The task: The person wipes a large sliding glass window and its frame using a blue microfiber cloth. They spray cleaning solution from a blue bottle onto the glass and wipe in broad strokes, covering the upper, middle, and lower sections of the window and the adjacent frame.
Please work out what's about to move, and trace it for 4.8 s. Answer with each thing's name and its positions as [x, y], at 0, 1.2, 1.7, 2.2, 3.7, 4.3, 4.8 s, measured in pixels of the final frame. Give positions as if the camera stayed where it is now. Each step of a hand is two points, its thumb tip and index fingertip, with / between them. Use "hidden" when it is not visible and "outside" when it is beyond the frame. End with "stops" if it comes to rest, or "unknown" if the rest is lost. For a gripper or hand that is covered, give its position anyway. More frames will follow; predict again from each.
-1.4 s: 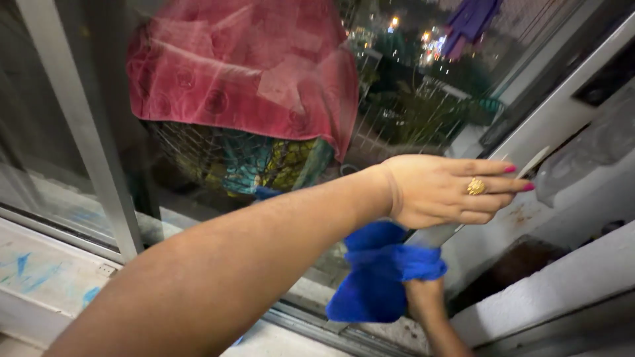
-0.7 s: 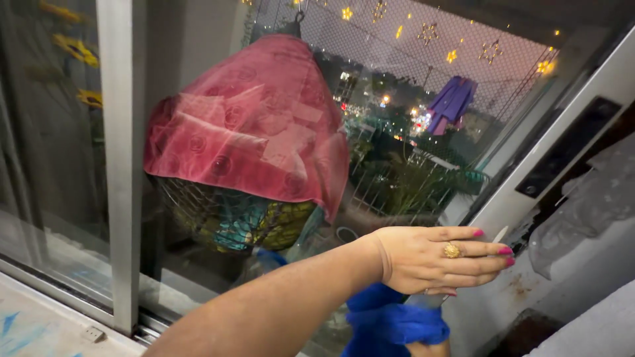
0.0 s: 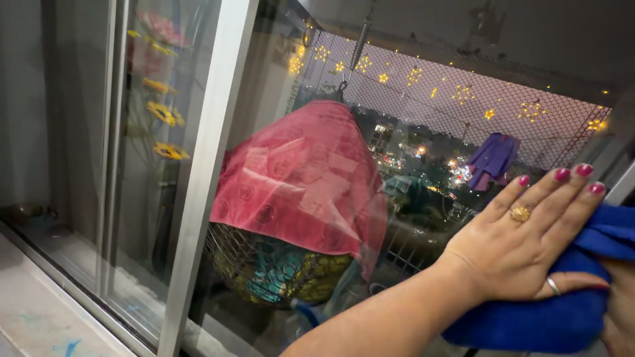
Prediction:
blue microfiber cloth: [546, 302] [513, 290] [512, 293] [509, 292] [489, 348] [541, 300] [490, 332]
left hand: [598, 279]/[591, 184] [522, 109]/[503, 70] outside unknown
right hand: [600, 240]/[578, 216] [541, 272]/[549, 264] [533, 277]/[540, 265] [531, 276]/[537, 265] [515, 279]/[523, 262] [561, 276]/[573, 266] [511, 321]/[521, 306]

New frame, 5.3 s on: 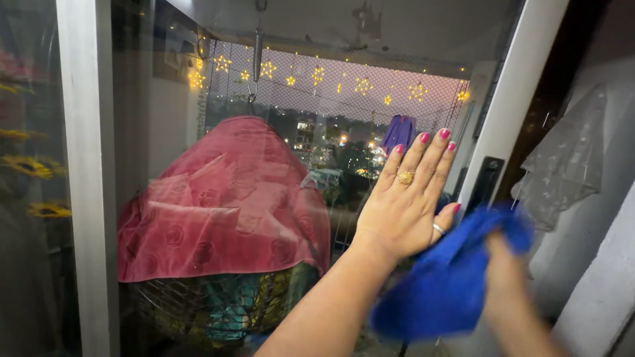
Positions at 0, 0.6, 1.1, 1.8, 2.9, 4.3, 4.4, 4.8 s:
blue microfiber cloth: [449, 278] [460, 260] [449, 298] outside outside outside outside [442, 305]
left hand: [454, 206]/[447, 145] [442, 218]/[432, 153] [449, 226]/[432, 162] [439, 231]/[431, 172] [429, 329]/[433, 255] [413, 318]/[434, 268] [412, 317]/[433, 267] [411, 318]/[426, 270]
right hand: [487, 232]/[477, 223] [461, 201]/[465, 185] [471, 243]/[469, 234] [413, 334]/[418, 319] [411, 324]/[415, 311] [417, 352]/[419, 336] outside [443, 272]/[445, 257]

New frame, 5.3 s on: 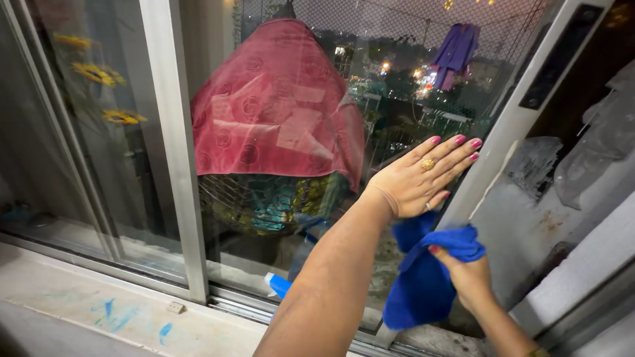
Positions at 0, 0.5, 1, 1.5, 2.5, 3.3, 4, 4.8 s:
blue microfiber cloth: [427, 273] [475, 195] [425, 271] [493, 155] [542, 93] [521, 117] [511, 112] [548, 46]
left hand: [445, 195]/[474, 154] [448, 191]/[473, 156] [451, 194]/[482, 150] [452, 196]/[472, 164] [455, 187]/[483, 151] [447, 190]/[475, 161] [443, 187]/[468, 160] [537, 39]/outside
right hand: [431, 247]/[434, 239] [493, 149]/[503, 136] [435, 240]/[438, 232] [519, 111]/[535, 95] [576, 37]/[581, 17] [561, 64]/[569, 50] [566, 51]/[564, 51] outside

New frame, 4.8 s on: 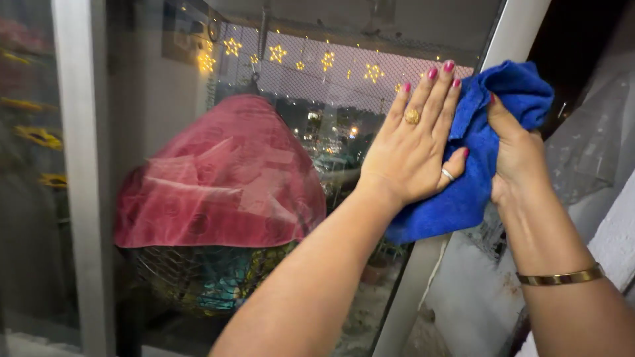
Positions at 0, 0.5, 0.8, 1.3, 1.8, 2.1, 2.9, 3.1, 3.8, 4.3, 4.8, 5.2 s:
blue microfiber cloth: [474, 154] [439, 230] [479, 135] [448, 217] [466, 178] [414, 277] outside outside outside outside outside outside
left hand: [462, 151]/[451, 83] [454, 155]/[445, 94] [456, 137]/[455, 81] [450, 149]/[449, 90] [456, 144]/[458, 88] [449, 156]/[452, 96] unknown
right hand: [490, 94]/[483, 85] [461, 164]/[467, 149] [498, 57]/[499, 52] [483, 140]/[486, 142] [501, 113]/[504, 109] [451, 222]/[458, 213] outside [418, 352]/[420, 339] [395, 348]/[406, 325] [388, 338]/[395, 311] outside [387, 334]/[396, 304]

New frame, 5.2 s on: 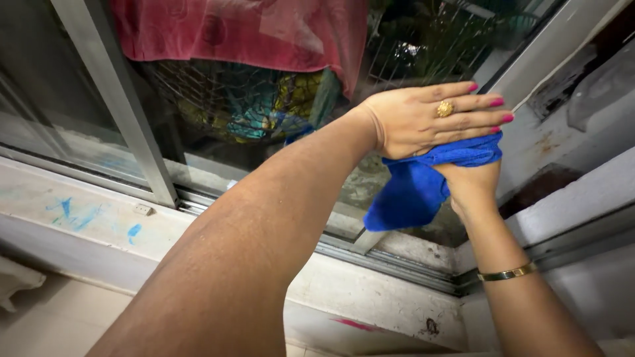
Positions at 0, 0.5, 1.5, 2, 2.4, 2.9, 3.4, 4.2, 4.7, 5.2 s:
blue microfiber cloth: [419, 183] [382, 218] [380, 227] [433, 178] [409, 185] [402, 197] [391, 210] [386, 220] [428, 177] [415, 197]
left hand: [440, 146]/[498, 123] [447, 147]/[515, 122] [447, 156]/[516, 124] [456, 150]/[502, 123] [439, 134]/[492, 113] [450, 146]/[506, 121] [443, 141]/[506, 107] [453, 140]/[520, 110] [455, 143]/[512, 109] [457, 146]/[524, 113]
right hand: [421, 157]/[441, 132] [396, 202]/[419, 185] [386, 213]/[409, 194] [428, 168]/[515, 118] [432, 156]/[451, 142] [489, 147]/[471, 141] [444, 180]/[429, 187] [437, 191]/[426, 196] [526, 119]/[483, 119] [471, 159]/[449, 164]

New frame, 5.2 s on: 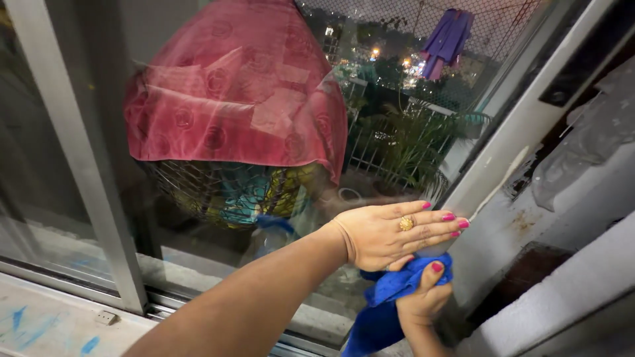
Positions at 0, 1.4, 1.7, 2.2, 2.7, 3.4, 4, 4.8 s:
blue microfiber cloth: [389, 302] [393, 290] [365, 330] [366, 337] [350, 334] [354, 335] [353, 356] outside
left hand: [408, 259]/[457, 230] [404, 253]/[449, 223] [407, 249]/[451, 222] [385, 296]/[430, 281] [382, 294]/[398, 279] [385, 300]/[399, 283] [381, 297]/[398, 280] [378, 295]/[394, 277]
right hand: [433, 261]/[418, 263] [429, 249]/[428, 241] [388, 300]/[392, 300] [380, 311]/[395, 299] [341, 325]/[383, 292] [358, 303]/[367, 284] [342, 344]/[357, 321] [335, 344]/[343, 325]

